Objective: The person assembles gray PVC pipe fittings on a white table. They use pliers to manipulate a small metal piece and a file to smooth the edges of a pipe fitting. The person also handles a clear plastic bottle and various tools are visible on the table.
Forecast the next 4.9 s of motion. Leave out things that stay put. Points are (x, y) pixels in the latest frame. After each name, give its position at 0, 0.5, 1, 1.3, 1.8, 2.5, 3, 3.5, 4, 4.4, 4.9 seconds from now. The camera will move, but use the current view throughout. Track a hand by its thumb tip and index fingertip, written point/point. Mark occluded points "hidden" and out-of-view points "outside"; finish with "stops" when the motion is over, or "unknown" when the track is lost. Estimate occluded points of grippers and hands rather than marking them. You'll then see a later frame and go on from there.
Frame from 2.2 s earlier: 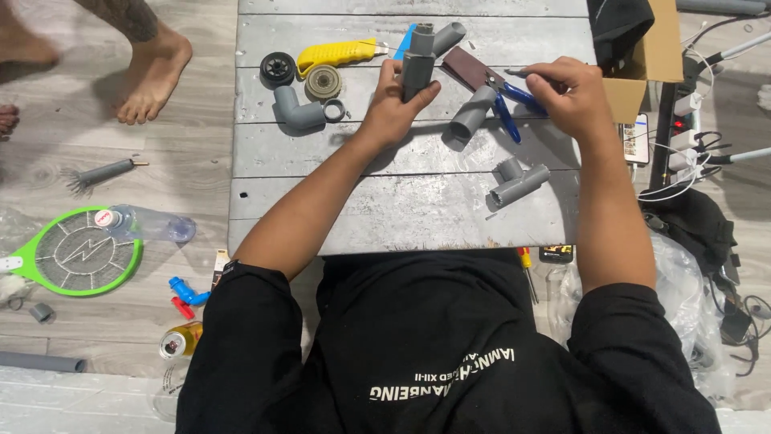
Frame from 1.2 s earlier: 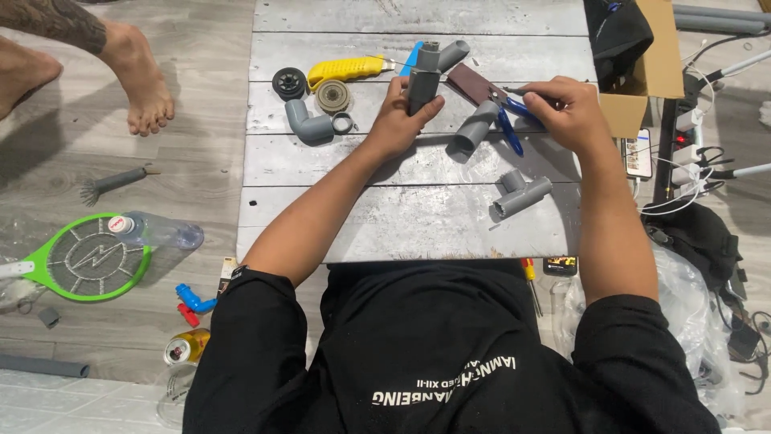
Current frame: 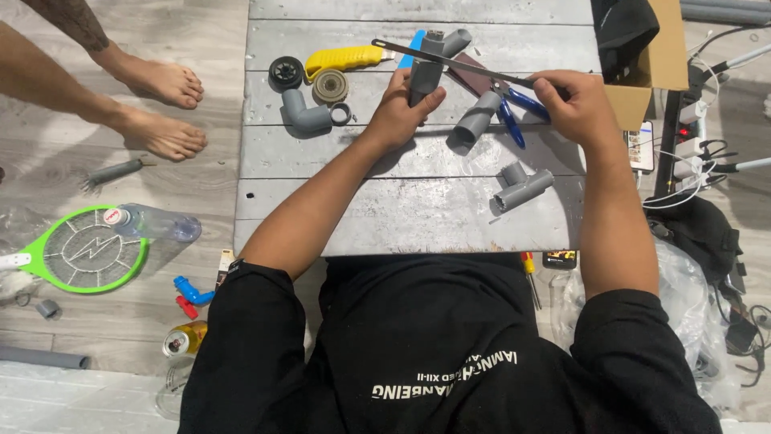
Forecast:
left hand: (443, 89)/(435, 93) (445, 91)/(430, 87) (444, 91)/(434, 93) (445, 92)/(431, 88) (444, 93)/(423, 80) (444, 93)/(423, 85) (445, 92)/(423, 83) (445, 93)/(425, 85) (445, 93)/(427, 88) (446, 92)/(424, 88) (443, 93)/(432, 98)
right hand: (535, 82)/(531, 81) (536, 81)/(533, 84) (536, 80)/(542, 101) (534, 80)/(540, 103) (536, 82)/(534, 93) (536, 83)/(534, 98) (534, 83)/(533, 98) (535, 83)/(538, 105) (537, 82)/(535, 98) (537, 80)/(534, 93) outside

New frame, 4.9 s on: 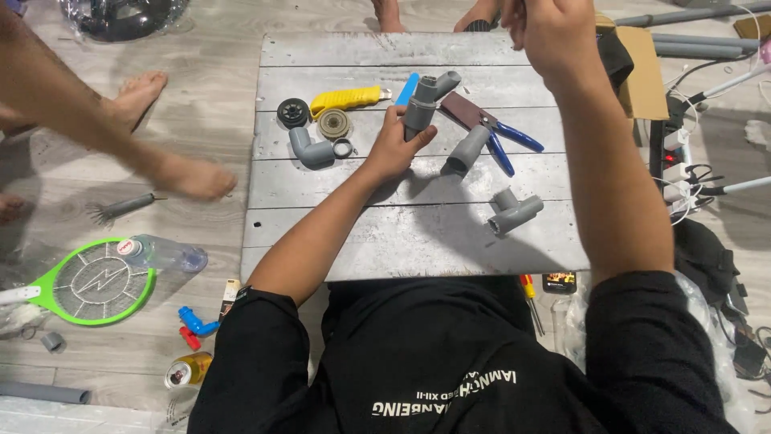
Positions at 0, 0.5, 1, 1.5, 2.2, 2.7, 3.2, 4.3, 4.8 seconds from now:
gray PVC pipe fitting assembly: (419, 107) (420, 104) (421, 107) (411, 106) (419, 151) stops
hacksaw blade: hidden hidden hidden (476, 92) (481, 67) (455, 76) (448, 80) (453, 85) (440, 92)
clear plastic cup with black print: (176, 411) (176, 411) (176, 411) hidden hidden hidden hidden (378, 270) (433, 291)
left hand: (435, 125)/(425, 130) (435, 126)/(423, 128) (435, 126)/(428, 131) (428, 118)/(428, 121) (411, 137)/(371, 73) unknown
right hand: outside/(510, 26) outside/(500, 33) outside/(506, 36) (495, 103)/(495, 102) (491, 103)/(497, 94) (495, 115)/(495, 103) (491, 116)/(492, 107) (491, 118)/(492, 112) (489, 125)/(487, 117)

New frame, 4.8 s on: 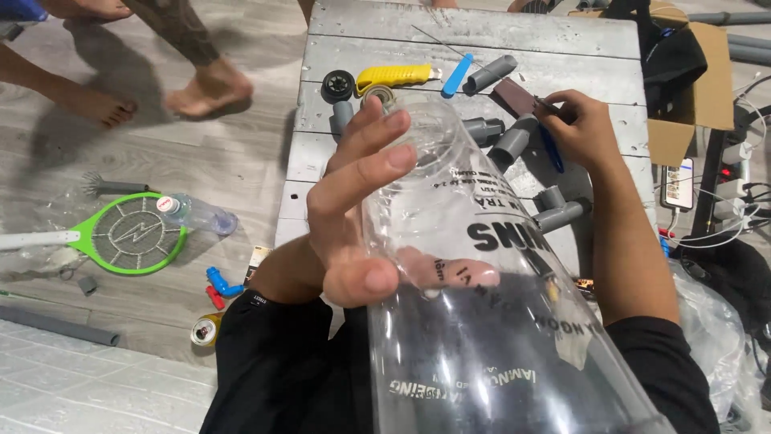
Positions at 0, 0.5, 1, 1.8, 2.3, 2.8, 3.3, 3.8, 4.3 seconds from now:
hacksaw blade: (494, 76) (492, 77) (487, 84) hidden hidden hidden hidden (485, 87) (482, 88)
clear plastic cup with black print: (476, 283) (478, 273) (445, 264) (466, 259) (489, 256) (497, 255) (491, 267) (267, 225) (185, 241)
left hand: (466, 285)/(389, 268) (485, 295)/(372, 291) (464, 292)/(317, 301) (325, 295)/(353, 134) (330, 328)/(362, 155) (388, 312)/(313, 302) (524, 275)/(333, 307) (305, 288)/(268, 159) (191, 280)/(198, 225)

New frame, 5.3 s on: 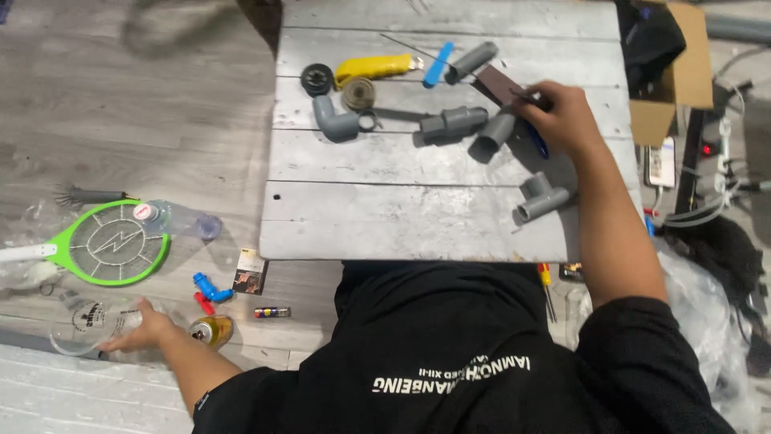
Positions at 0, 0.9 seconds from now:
hacksaw blade: (467, 72) (486, 65)
left hand: (141, 299)/(99, 350) (193, 261)/(179, 261)

